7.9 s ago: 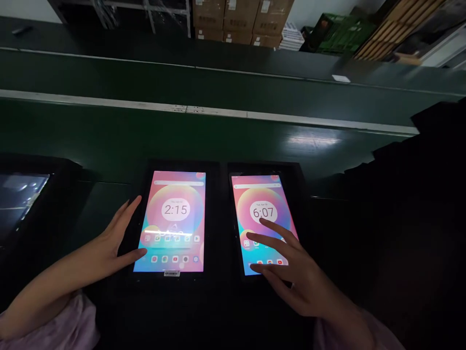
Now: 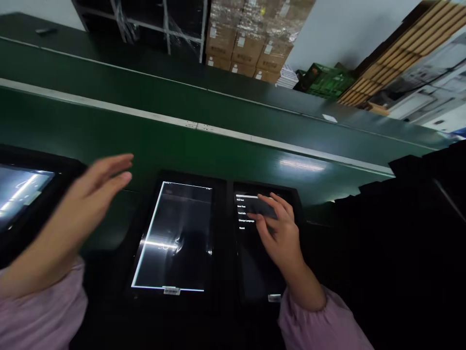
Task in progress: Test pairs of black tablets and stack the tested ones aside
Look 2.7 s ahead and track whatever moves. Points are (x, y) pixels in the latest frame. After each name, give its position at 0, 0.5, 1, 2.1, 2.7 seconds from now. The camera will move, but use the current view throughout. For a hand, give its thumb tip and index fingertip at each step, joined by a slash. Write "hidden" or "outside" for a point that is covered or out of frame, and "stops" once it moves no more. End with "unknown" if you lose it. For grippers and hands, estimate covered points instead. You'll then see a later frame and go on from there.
left hand: (138, 180)/(135, 167) (163, 197)/(151, 180) (160, 192)/(153, 177) (164, 195)/(154, 176) (162, 185)/(155, 172)
right hand: (260, 215)/(248, 217) (271, 217)/(258, 212) (262, 223)/(265, 236) (269, 214)/(263, 225) (275, 216)/(265, 229)

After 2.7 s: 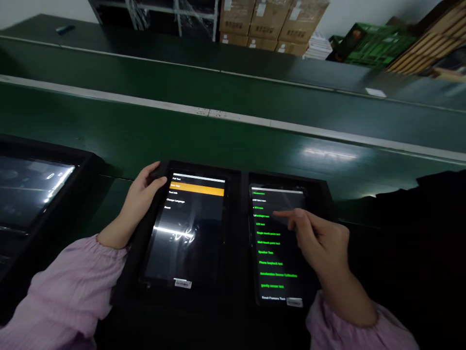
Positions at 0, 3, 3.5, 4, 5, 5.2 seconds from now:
black foam tray with two tablets: hidden (228, 259) (233, 258) (244, 249) stops
right hand: (293, 211)/(280, 225) (362, 248)/(344, 214) (296, 207)/(301, 201) (308, 206)/(306, 196) (339, 280)/(309, 263) (330, 272)/(306, 256)

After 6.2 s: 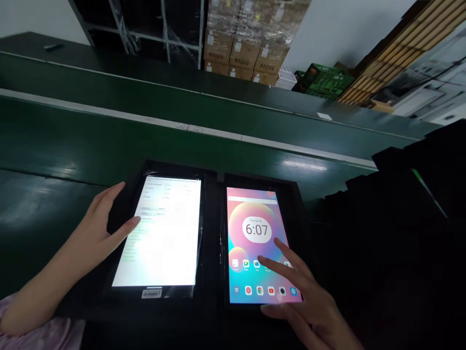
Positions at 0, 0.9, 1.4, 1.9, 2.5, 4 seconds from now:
left hand: (137, 211)/(120, 183) (134, 209)/(119, 187) (137, 211)/(124, 186) (144, 271)/(130, 209) (150, 236)/(137, 199) (146, 227)/(137, 197)
right hand: (281, 307)/(262, 313) (286, 266)/(270, 250) (252, 304)/(237, 294) unknown

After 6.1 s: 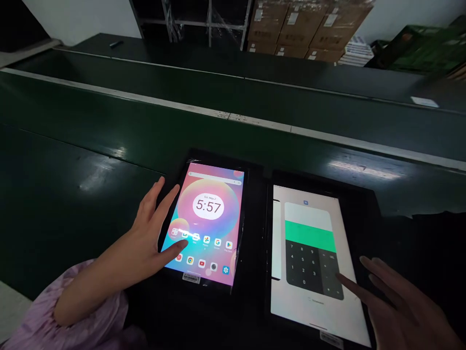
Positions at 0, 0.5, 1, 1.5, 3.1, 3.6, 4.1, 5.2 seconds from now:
black foam tray with two tablets: (256, 241) (256, 241) (256, 241) (256, 241) hidden hidden (251, 236) (246, 232)
left hand: (186, 236)/(176, 186) (171, 238)/(167, 189) (173, 240)/(167, 186) (174, 204)/(165, 177) unknown
right hand: (362, 300)/(340, 283) (342, 296)/(320, 275) (372, 296)/(338, 272) (390, 248)/(357, 242) (369, 244)/(334, 236) (363, 241)/(331, 238) (370, 240)/(336, 232) (225, 206)/(215, 209)

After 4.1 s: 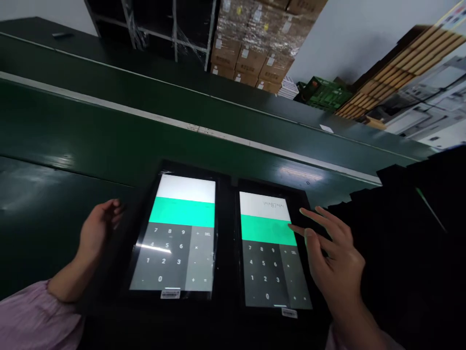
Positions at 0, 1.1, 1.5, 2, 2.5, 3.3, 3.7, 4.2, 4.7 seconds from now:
left hand: (117, 206)/(120, 206) (134, 214)/(137, 201) (149, 224)/(140, 197) (144, 216)/(138, 197) (143, 214)/(137, 198) (158, 190)/(148, 177) (159, 182)/(151, 176) (159, 180)/(151, 176) (154, 190)/(152, 178)
right hand: (308, 231)/(289, 229) (204, 218)/(194, 222) (174, 240)/(161, 237) (200, 221)/(190, 218) (205, 217)/(195, 215) (273, 211)/(259, 210) (269, 207)/(257, 206) (253, 217)/(242, 230) (262, 217)/(251, 224)

